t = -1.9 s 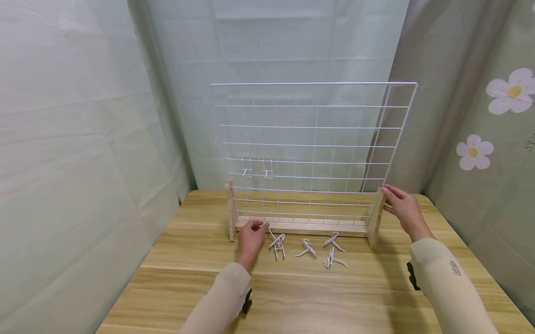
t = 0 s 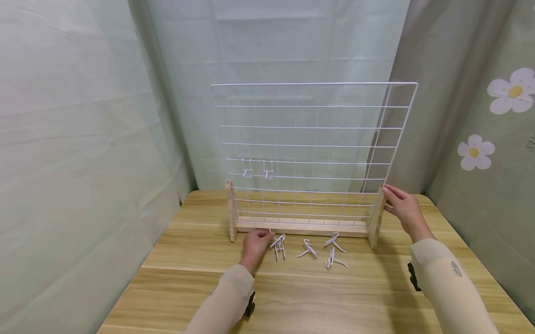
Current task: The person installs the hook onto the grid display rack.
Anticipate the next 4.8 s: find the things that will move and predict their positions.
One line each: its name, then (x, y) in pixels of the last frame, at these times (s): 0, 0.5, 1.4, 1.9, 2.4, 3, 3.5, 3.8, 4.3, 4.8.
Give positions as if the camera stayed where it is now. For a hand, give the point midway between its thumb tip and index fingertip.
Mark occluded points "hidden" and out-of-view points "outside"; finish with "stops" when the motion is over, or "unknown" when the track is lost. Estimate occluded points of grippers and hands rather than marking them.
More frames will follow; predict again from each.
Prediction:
white metal hook: (278, 239) (278, 239) (280, 240) (282, 241) (280, 236) (275, 229) (272, 225) (268, 221) (262, 213) (253, 203)
left hand: (264, 235) (266, 238) (269, 241) (271, 243) (269, 238) (265, 231) (261, 225) (258, 222) (251, 213) (243, 204)

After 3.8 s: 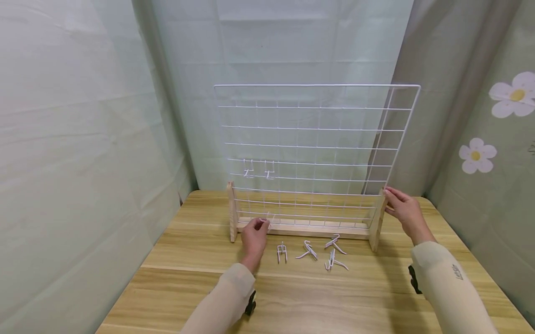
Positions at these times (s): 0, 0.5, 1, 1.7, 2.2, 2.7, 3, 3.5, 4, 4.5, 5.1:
white metal hook: (269, 222) (263, 214) (254, 203) (250, 194) (251, 193) (252, 197) stops
left hand: (258, 222) (252, 214) (244, 205) (241, 195) (241, 194) (245, 198) (244, 199) (244, 202) (243, 208) (254, 214) (262, 219)

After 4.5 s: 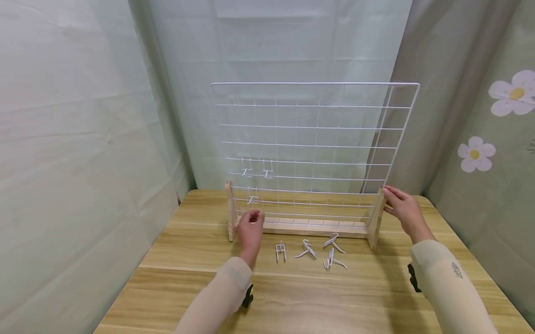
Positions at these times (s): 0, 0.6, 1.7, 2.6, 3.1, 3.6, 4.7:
left hand: (252, 214) (260, 218) (265, 237) (272, 248) stops

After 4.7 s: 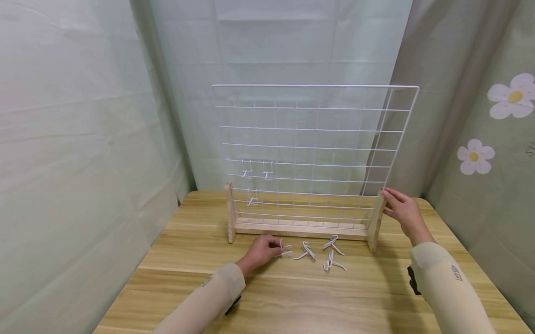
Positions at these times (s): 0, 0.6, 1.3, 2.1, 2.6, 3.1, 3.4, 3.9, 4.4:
white metal hook: (285, 250) (282, 238) (277, 228) (275, 217) (272, 210) (270, 200) (268, 195) (270, 194) (271, 200)
left hand: (274, 251) (271, 240) (270, 231) (265, 219) (261, 213) (260, 201) (259, 198) (260, 198) (262, 202)

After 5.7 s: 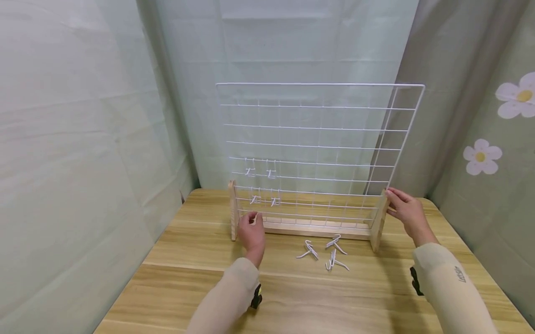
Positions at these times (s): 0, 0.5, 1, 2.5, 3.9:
left hand: (249, 215) (224, 210) (220, 186) (223, 179) (223, 179)
right hand: (379, 190) (379, 191) (380, 191) (383, 192) (358, 221)

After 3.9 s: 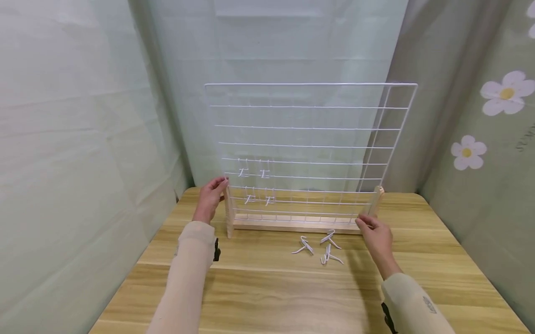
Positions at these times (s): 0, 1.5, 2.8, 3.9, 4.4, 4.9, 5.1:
white metal hook: (329, 255) (329, 255) (327, 254) (329, 250) (335, 235) (341, 227) (344, 223)
right hand: (350, 217) (325, 254) (321, 257) (323, 252) (330, 237) (334, 230) (338, 226)

